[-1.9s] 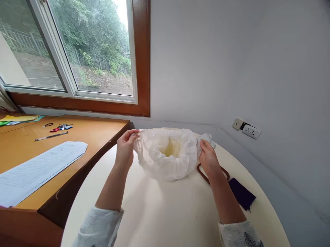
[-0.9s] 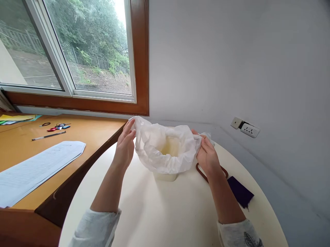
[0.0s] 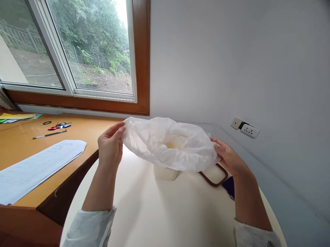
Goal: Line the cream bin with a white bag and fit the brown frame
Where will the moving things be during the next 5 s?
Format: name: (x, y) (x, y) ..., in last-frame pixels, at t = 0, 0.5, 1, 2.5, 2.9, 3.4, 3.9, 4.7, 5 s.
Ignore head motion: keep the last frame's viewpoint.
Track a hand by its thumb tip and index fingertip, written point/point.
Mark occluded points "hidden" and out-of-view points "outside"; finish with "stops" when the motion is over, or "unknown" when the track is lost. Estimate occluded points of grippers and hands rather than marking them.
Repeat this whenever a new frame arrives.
empty white plastic bag: (170, 143) (170, 141) (170, 140) (173, 140) (172, 142) (174, 144) (185, 151) (165, 164) (154, 153)
left hand: (126, 127)/(123, 123) (116, 134)/(113, 127) (114, 133)/(110, 127) (131, 131)/(128, 130) (129, 132)/(124, 138) (131, 135)/(130, 129) (157, 156)/(154, 157) (167, 156)/(172, 154) (148, 140)/(148, 144)
right hand: (213, 145)/(208, 141) (218, 144)/(225, 144) (224, 143)/(231, 148) (221, 144)/(226, 144) (214, 148)/(209, 139) (219, 157)/(210, 133) (220, 147)/(212, 136) (178, 175)/(165, 155) (186, 148)/(176, 144)

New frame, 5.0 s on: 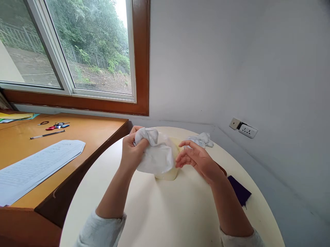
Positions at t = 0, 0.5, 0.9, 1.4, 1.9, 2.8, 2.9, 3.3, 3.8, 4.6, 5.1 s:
empty white plastic bag: (155, 152) (150, 163) (165, 167) (173, 164) (182, 161) (190, 168) (191, 169) (193, 171) (193, 179) (158, 187) (127, 180)
left hand: (149, 140)/(148, 144) (146, 135)/(143, 143) (169, 151)/(166, 158) (171, 171)/(173, 176) (168, 179)/(173, 185) (165, 190)/(170, 193) (165, 190)/(169, 192) (164, 190)/(169, 191) (175, 187)/(186, 167) (168, 162)/(188, 159) (133, 144)/(139, 137)
right hand: (186, 147)/(176, 144) (172, 153)/(167, 139) (174, 153)/(171, 139) (181, 147)/(183, 137) (194, 141)/(197, 140) (213, 139)/(215, 141) (216, 139)/(219, 142) (225, 146)/(229, 145) (225, 142)/(227, 146) (203, 143)/(202, 141) (195, 143)/(195, 139)

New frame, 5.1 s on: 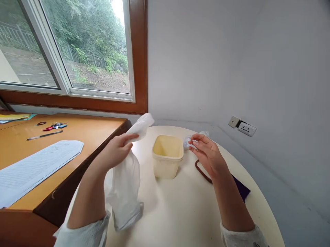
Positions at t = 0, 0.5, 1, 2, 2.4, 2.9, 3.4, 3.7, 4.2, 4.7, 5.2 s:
empty white plastic bag: (126, 180) (129, 187) (103, 186) stops
knotted white bag with contents: (192, 141) (192, 141) (192, 141) (192, 141) (192, 141) (192, 136) (177, 141) (164, 161) (158, 177) (172, 179) hidden
small cream plastic bin: (168, 156) (168, 156) (168, 156) (170, 158) (169, 157) (166, 157) (161, 157) (154, 158) (154, 161) (156, 160) (160, 162)
left hand: (132, 144)/(138, 137) (139, 154)/(136, 142) (150, 145)/(155, 138) (164, 156)/(162, 161) (165, 162)/(161, 162) (161, 161)/(159, 163) (157, 160)/(153, 163) (150, 159)/(145, 163) (152, 161)/(147, 166) (152, 162)/(151, 158) (158, 165)/(150, 166)
right hand: (195, 142)/(194, 137) (193, 141)/(193, 139) (202, 139)/(205, 144) (183, 147)/(185, 149) (191, 144)/(193, 137) (187, 149)/(190, 139) (191, 155)/(186, 146) (191, 167)/(183, 158) (188, 157)/(186, 155) (180, 161)/(182, 159) (207, 139)/(210, 140)

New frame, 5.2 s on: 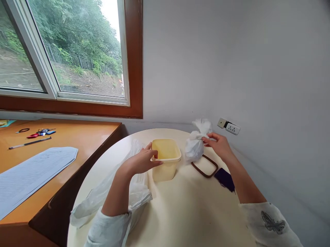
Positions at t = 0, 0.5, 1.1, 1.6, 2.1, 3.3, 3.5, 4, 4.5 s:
knotted white bag with contents: (196, 143) (196, 116) (169, 145) (173, 148) (173, 148) (172, 151) (174, 151) stops
small cream plastic bin: (166, 159) (174, 165) (166, 176) stops
left hand: (163, 162)/(155, 164) (169, 168)/(164, 168) (167, 144)/(162, 137) (169, 147)/(169, 148) (163, 144)/(168, 143) (168, 144)/(165, 145) (173, 148)/(169, 143) (170, 147)/(171, 149) (172, 148)/(173, 149)
right hand: (203, 137)/(204, 138) (204, 108)/(205, 110) (172, 142)/(173, 145) (170, 144)/(175, 150) (172, 147)/(174, 150) (172, 143)/(172, 144) (173, 143)/(174, 146) (176, 143)/(172, 133) (181, 141)/(174, 135)

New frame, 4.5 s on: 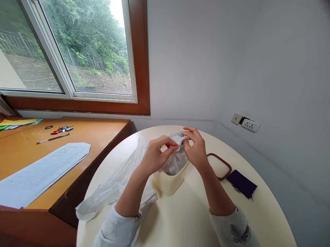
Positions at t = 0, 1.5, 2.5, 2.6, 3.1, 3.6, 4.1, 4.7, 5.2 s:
knotted white bag with contents: (176, 155) (176, 158) (175, 153) (176, 153) (175, 155) (171, 153) (170, 150) stops
left hand: (176, 147)/(177, 149) (182, 148)/(170, 155) (175, 142)/(171, 148) (176, 144)/(172, 149) (174, 144)/(170, 151) (164, 136)/(159, 146) (163, 135)/(163, 145) (172, 143)/(177, 131) (175, 141)/(174, 127)
right hand: (187, 140)/(179, 133) (185, 142)/(179, 141) (184, 138)/(180, 135) (185, 138)/(181, 135) (187, 140)/(181, 136) (184, 143)/(178, 135) (183, 142)/(180, 126) (174, 145)/(170, 137) (178, 140)/(171, 138)

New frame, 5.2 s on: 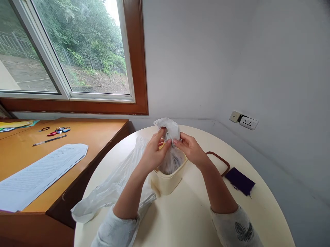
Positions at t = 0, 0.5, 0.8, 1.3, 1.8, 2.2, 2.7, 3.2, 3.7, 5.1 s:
knotted white bag with contents: (170, 150) (170, 146) (168, 146) (170, 150) (167, 142) (165, 144) (158, 137) (157, 141) (155, 143) (169, 145)
left hand: (172, 140)/(171, 127) (168, 141)/(158, 119) (164, 141)/(165, 128) (163, 142)/(169, 143) (176, 153)/(176, 156) (174, 149)/(173, 153) (163, 135)/(163, 134) (157, 138)/(153, 134) (160, 141)/(157, 133) (171, 149)/(172, 149)
right hand: (174, 140)/(168, 138) (179, 135)/(178, 131) (183, 131)/(182, 124) (175, 138)/(174, 126) (179, 138)/(175, 126) (171, 140)/(171, 134) (167, 145)/(171, 157) (177, 135)/(184, 146) (172, 141)/(168, 144) (187, 141)/(185, 148)

